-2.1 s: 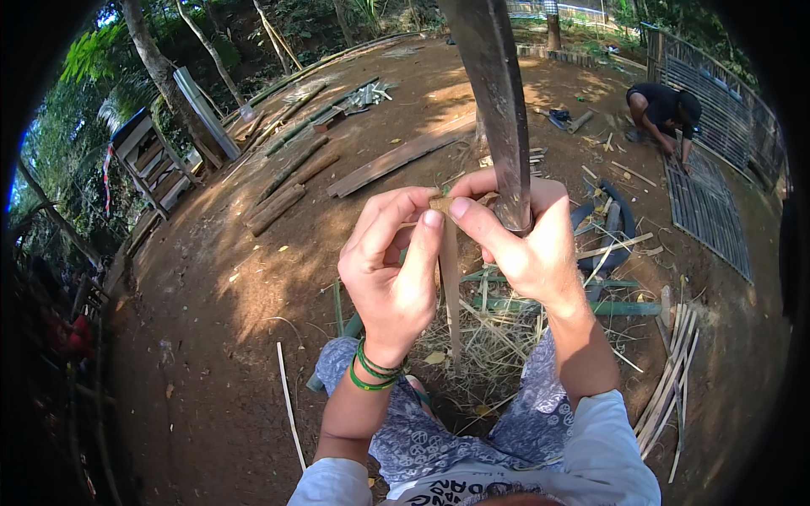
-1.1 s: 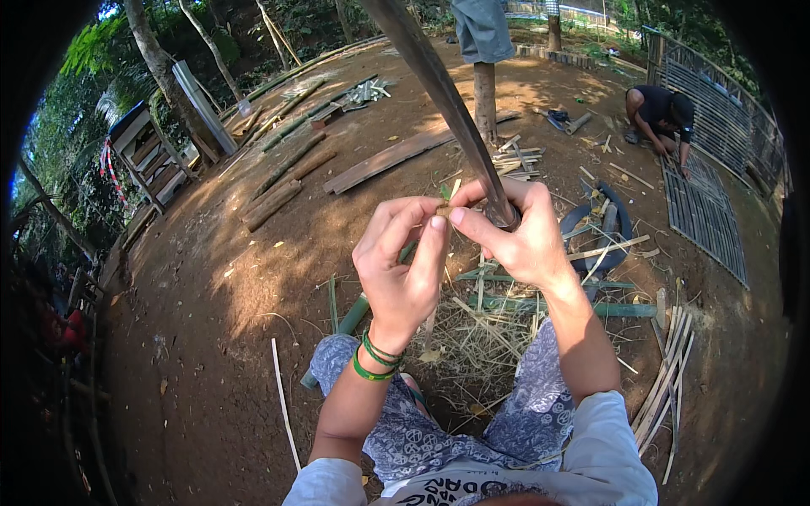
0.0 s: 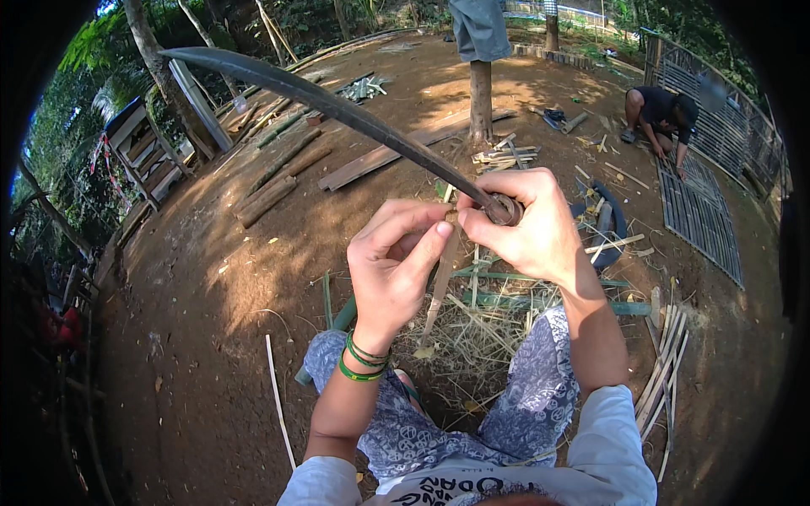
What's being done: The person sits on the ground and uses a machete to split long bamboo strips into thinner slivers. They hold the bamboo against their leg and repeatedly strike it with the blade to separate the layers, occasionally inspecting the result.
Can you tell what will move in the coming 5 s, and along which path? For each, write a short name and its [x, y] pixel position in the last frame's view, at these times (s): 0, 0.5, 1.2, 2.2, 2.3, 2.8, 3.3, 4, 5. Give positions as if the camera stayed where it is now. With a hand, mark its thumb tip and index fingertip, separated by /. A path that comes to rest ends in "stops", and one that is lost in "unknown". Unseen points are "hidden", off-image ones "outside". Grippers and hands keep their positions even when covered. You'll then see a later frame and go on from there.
machete: [373, 129] [444, 121] [459, 146] [457, 274] [458, 276] [451, 281] [454, 279] [457, 274] [425, 306]
flat pale bamboo strip: [443, 272] [435, 263] [407, 249] [456, 318] [456, 320] [455, 325] [455, 324] [450, 307] [447, 327]
thin bamboo sliver: hidden [398, 264] [415, 286] [486, 431] stops
left hand: [447, 228]/[443, 211] [390, 196]/[380, 170] [405, 159]/[398, 147] [448, 316]/[442, 309] [448, 318]/[442, 310] [451, 319]/[446, 313] [452, 320]/[447, 314] [461, 322]/[457, 316] [451, 365]/[447, 363]
right hand: [469, 221]/[473, 212] [452, 196]/[451, 195] [417, 147]/[415, 152] [507, 329]/[467, 312] [501, 337]/[466, 316] [497, 344]/[464, 317] [497, 342]/[466, 317] [498, 343]/[475, 313] [465, 370]/[471, 327]

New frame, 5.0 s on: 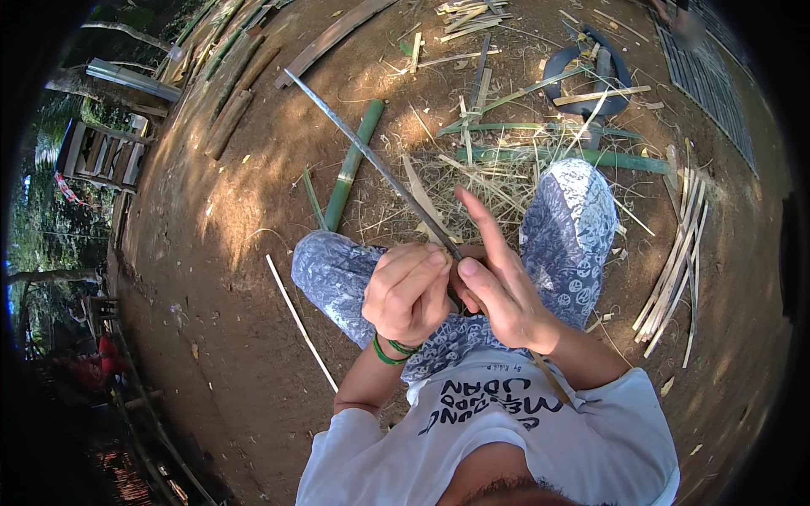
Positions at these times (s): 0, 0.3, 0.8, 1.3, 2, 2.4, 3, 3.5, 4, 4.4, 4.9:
machete: [395, 183] [400, 188] [383, 138] [453, 151] outside [557, 5] [602, 33] [482, 231] [490, 225] [489, 228] [513, 199]
flat pale bamboo strip: [425, 209] [412, 220] [242, 244] [90, 108] [320, 43] [456, 85] [501, 114] [519, 158] [532, 162] [529, 177] [526, 208]
left hand: [442, 260]/[434, 262] [396, 276]/[382, 275] unknown
right hand: [464, 261]/[464, 198] [442, 238]/[440, 198] [414, 165]/[420, 147] [453, 146]/[454, 161] outside/[417, 11] [507, 6]/[499, 8] [597, 69]/[575, 71] [520, 261]/[534, 197] [523, 257]/[550, 191] [521, 262]/[550, 195] [542, 243]/[574, 190]

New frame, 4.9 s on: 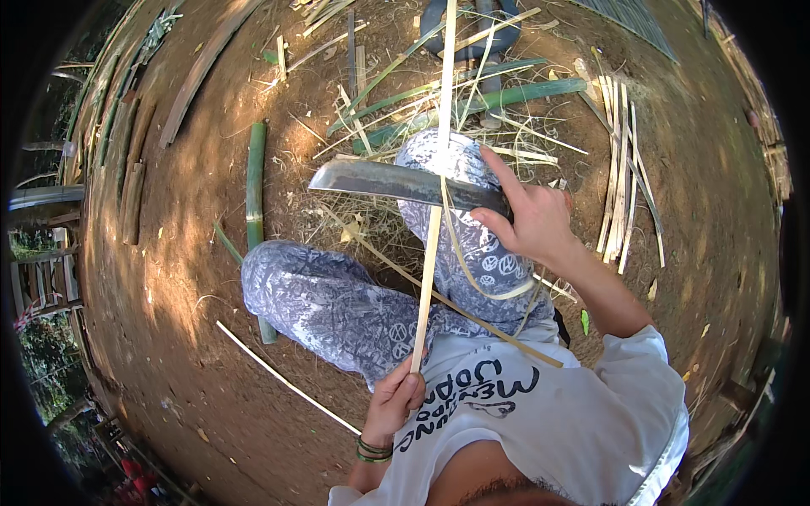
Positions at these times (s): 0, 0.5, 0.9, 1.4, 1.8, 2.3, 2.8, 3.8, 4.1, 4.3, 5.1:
machete: [420, 187] [504, 66] [460, 99] [434, 128] [401, 214] [451, 122] [392, 216] [395, 246] [400, 219] [478, 92] [390, 236]
flat pale bamboo strip: [440, 183] [493, 219] [469, 203] [456, 192] [446, 197] [450, 223] [436, 197] [437, 204] [430, 200] [424, 202] [440, 204]
left hand: [414, 377]/[421, 350] [408, 396]/[413, 372] [412, 377]/[421, 355] [449, 232]/[452, 208] [441, 245]/[452, 222] [429, 313]/[429, 277] [429, 232]/[434, 200] [430, 258]/[435, 224] [423, 276]/[429, 241] [419, 273]/[418, 235] [431, 255]/[448, 247]
right hand: [471, 223]/[487, 150] [552, 130]/[554, 103] [476, 189]/[481, 176] [497, 189]/[497, 151] [450, 243]/[468, 170] [486, 171]/[503, 141] [443, 242]/[458, 161] [439, 265]/[457, 178] [449, 240]/[476, 161] [521, 157]/[536, 114] [439, 256]/[459, 170]

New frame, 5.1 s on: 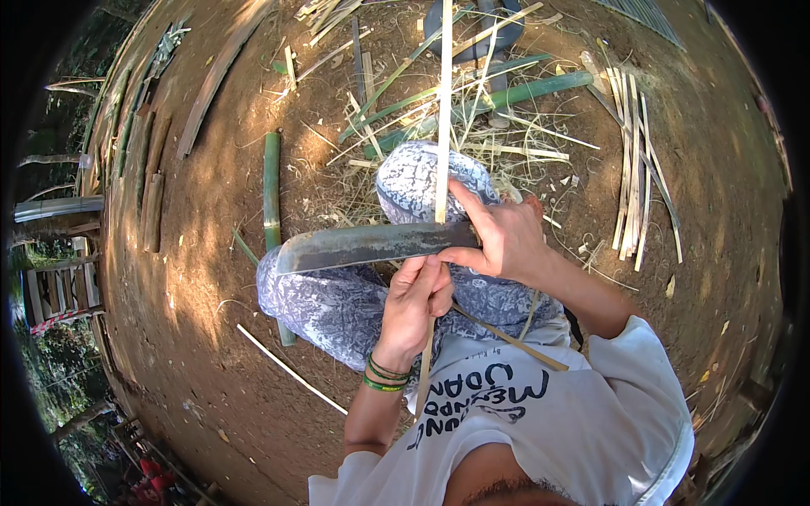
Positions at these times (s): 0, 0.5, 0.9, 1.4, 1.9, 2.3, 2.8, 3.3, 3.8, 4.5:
machete: [392, 242] [395, 259] [399, 266] [474, 127] [399, 234] [397, 240] [400, 261] [414, 208] [400, 240] [400, 251]
left hand: [433, 259]/[449, 250] [431, 278]/[447, 271] [432, 288]/[448, 273] [423, 294]/[424, 255] [436, 249]/[452, 242] [435, 246]/[448, 229] [435, 268]/[449, 268] [433, 276]/[436, 236] [440, 247]/[448, 216] [435, 252]/[436, 219]
right hand: [441, 259]/[457, 174] [440, 277]/[453, 188] [446, 285]/[454, 191] [518, 181]/[534, 137] [446, 253]/[462, 173] [444, 258]/[459, 175] [443, 278]/[458, 190] [469, 235]/[483, 165] [450, 259]/[464, 177] [447, 262]/[464, 176]

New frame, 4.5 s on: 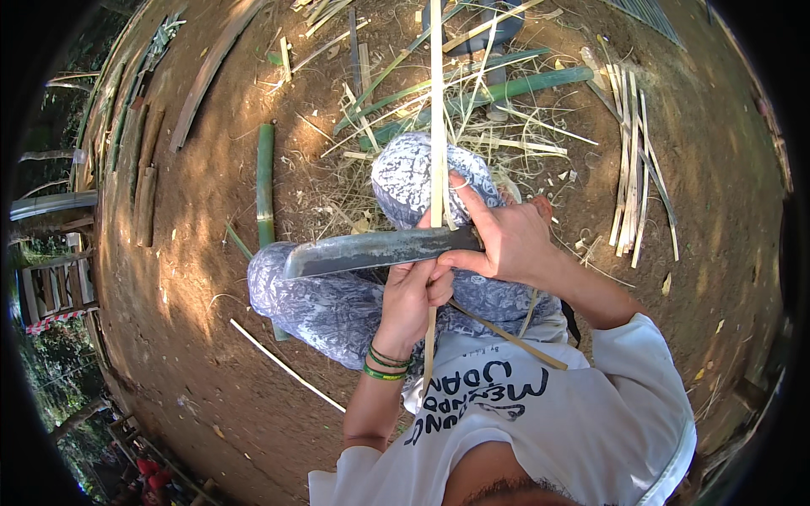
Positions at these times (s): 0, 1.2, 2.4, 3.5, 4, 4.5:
machete: [396, 247] [399, 238] [435, 124] [402, 215] [404, 228] [407, 239]
flat pale bamboo strip: [437, 202] [436, 204] [452, 249] [435, 219] [434, 218] [431, 242]
left hand: [432, 248]/[433, 214] [427, 251]/[444, 247] [424, 366]/[429, 337] [427, 240]/[443, 233] [431, 259]/[443, 238] [426, 294]/[429, 262]
right hand: [445, 258]/[463, 170] [446, 255]/[465, 166] [485, 168]/[504, 128] [451, 242]/[470, 159] [450, 251]/[465, 163] [451, 257]/[469, 169]

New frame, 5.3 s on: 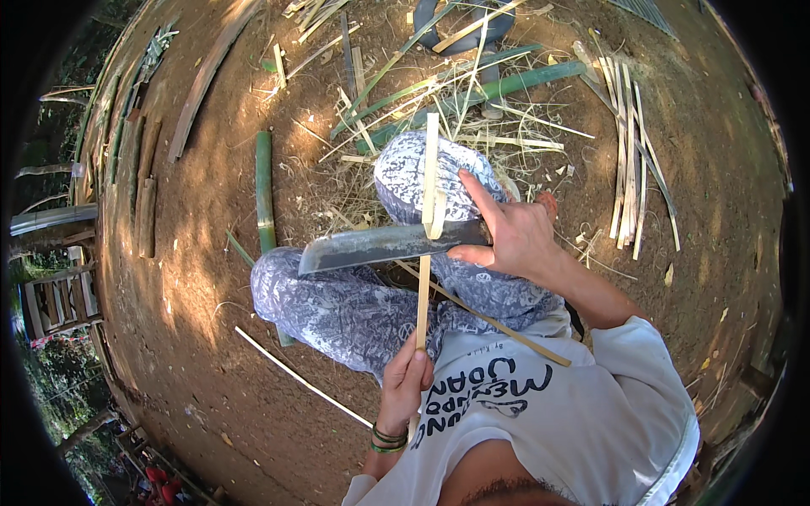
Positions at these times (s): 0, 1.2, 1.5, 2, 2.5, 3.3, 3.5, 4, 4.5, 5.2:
machete: [408, 240] [473, 55] [512, 43] [396, 212] [400, 208] [405, 224] [405, 230] [407, 228] [446, 114] [470, 53]
flat pale bamboo strip: [424, 281] [428, 272] [416, 264] [433, 235] [433, 241] [435, 267] [433, 273] [431, 298] [417, 351] [384, 313]
left hand: [422, 353]/[423, 324] [397, 357]/[413, 343] [383, 348]/[392, 332] [425, 255]/[434, 223] [426, 271]/[428, 237] [425, 323]/[425, 290] [423, 335]/[423, 301] [420, 366]/[422, 337] [405, 406]/[408, 385] [371, 359]/[372, 351]
right hand: [454, 255]/[470, 168] [472, 164]/[462, 154] [487, 121]/[468, 119] [457, 231]/[462, 164] [452, 231]/[462, 157] [454, 246]/[467, 160] [455, 248]/[466, 161] [457, 245]/[470, 162] [500, 179]/[493, 148] [456, 148]/[455, 127]

